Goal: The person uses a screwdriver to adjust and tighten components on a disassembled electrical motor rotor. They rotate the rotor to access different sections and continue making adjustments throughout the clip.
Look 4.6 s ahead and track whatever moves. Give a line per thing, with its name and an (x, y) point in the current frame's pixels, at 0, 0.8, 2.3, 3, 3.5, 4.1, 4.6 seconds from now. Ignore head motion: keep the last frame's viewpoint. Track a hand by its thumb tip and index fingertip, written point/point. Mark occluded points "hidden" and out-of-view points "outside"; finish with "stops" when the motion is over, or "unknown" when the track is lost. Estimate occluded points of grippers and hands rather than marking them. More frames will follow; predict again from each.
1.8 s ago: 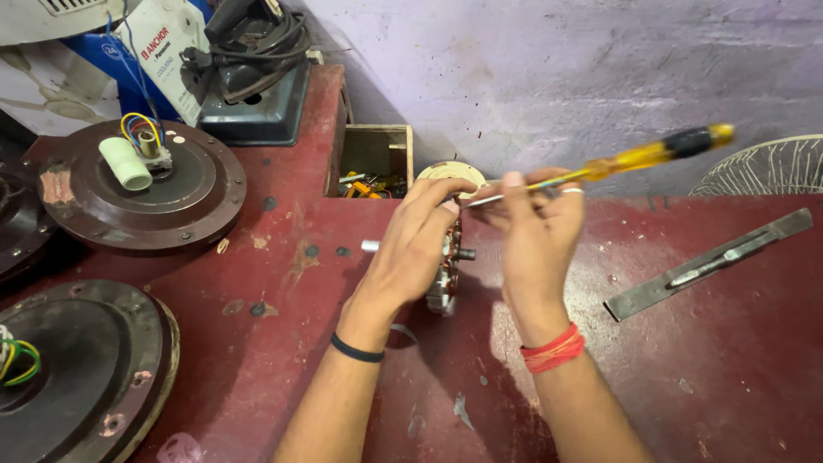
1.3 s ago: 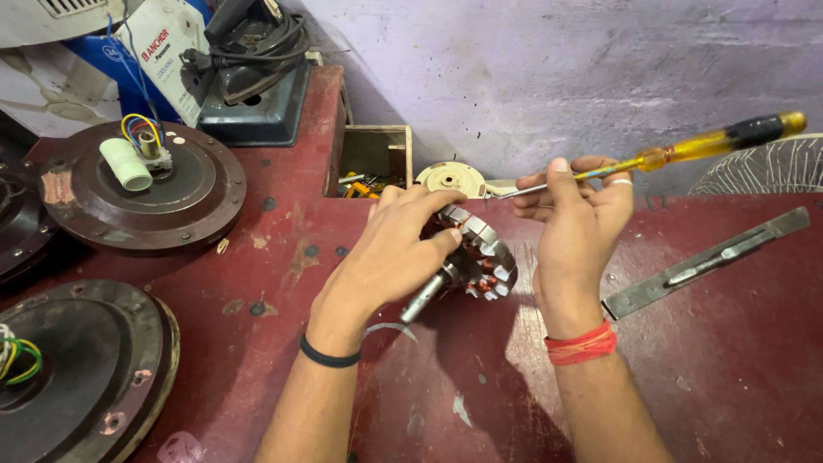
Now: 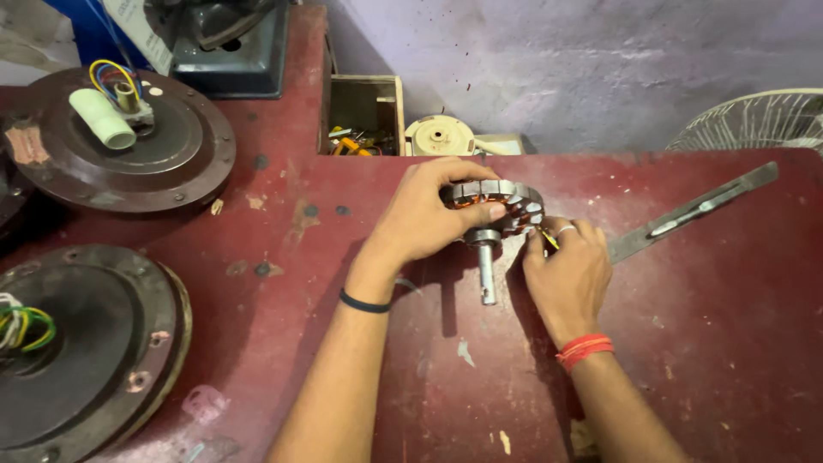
copper-wound motor rotor with steel shaft: (494, 210) (506, 260) (485, 274) (485, 272) (496, 275) stops
left hand: (499, 211)/(492, 179) (512, 284)/(516, 243) (458, 322)/(455, 317) (475, 348)/(473, 341) (491, 270)/(477, 268) (504, 276)/(484, 271) (498, 288)/(490, 287)
right hand: (535, 233)/(544, 226) (537, 257)/(540, 233) (492, 301)/(515, 267) (485, 308)/(488, 295) (504, 294)/(519, 286) (510, 294)/(530, 265) (505, 292)/(531, 265)

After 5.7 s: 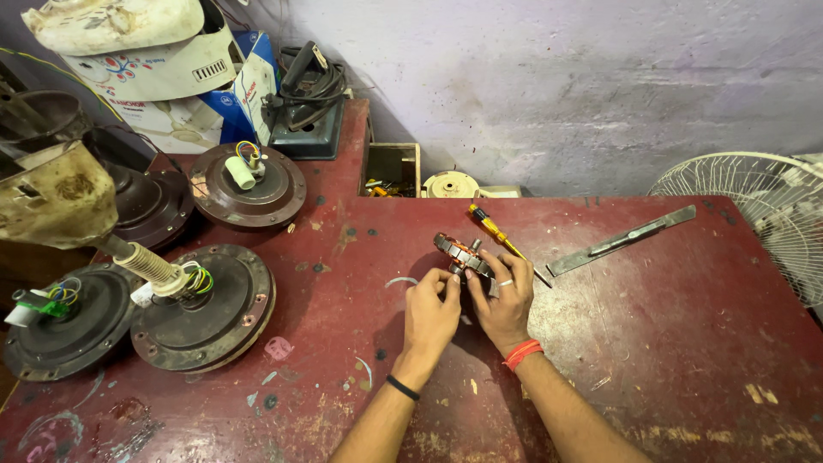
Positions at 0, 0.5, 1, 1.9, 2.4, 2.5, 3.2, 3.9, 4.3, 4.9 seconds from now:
left hand: (455, 276)/(454, 282) (452, 295)/(449, 299) (435, 363)/(431, 360) (436, 348)/(442, 361) (453, 261)/(448, 271) (455, 265)/(456, 273) (423, 357)/(420, 352) (444, 309)/(444, 312) (440, 281)/(445, 285) (449, 257)/(444, 261)
right hand: (471, 273)/(485, 251) (472, 272)/(482, 254) (471, 272)/(478, 253) (461, 266)/(461, 245) (471, 270)/(469, 247) (471, 269)/(470, 246) (463, 270)/(464, 242) (451, 287)/(447, 272) (457, 273)/(461, 264) (464, 271)/(462, 245)

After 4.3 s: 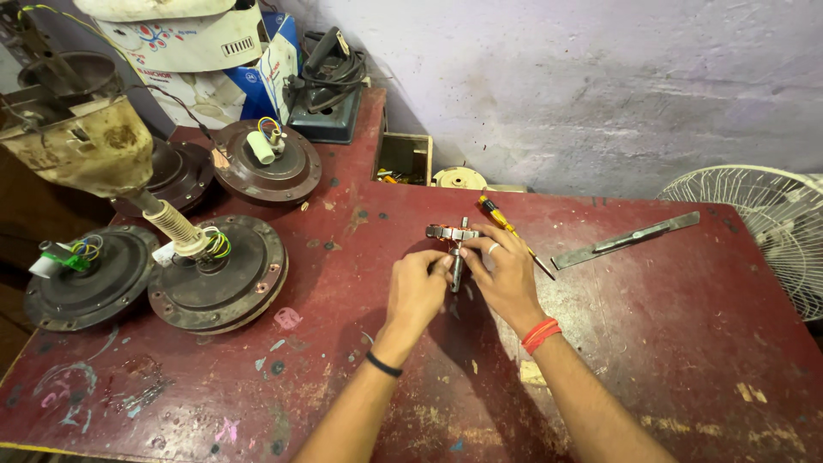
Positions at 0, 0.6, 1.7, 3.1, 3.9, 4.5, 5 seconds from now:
left hand: (447, 259)/(451, 264) (457, 238)/(452, 242) (454, 235)/(447, 235) (454, 242)/(444, 237) (455, 247)/(454, 255) (451, 256)/(455, 246) (432, 300)/(437, 292)
right hand: (464, 253)/(468, 245) (470, 252)/(471, 227) (474, 249)/(475, 224) (471, 251)/(470, 221) stops

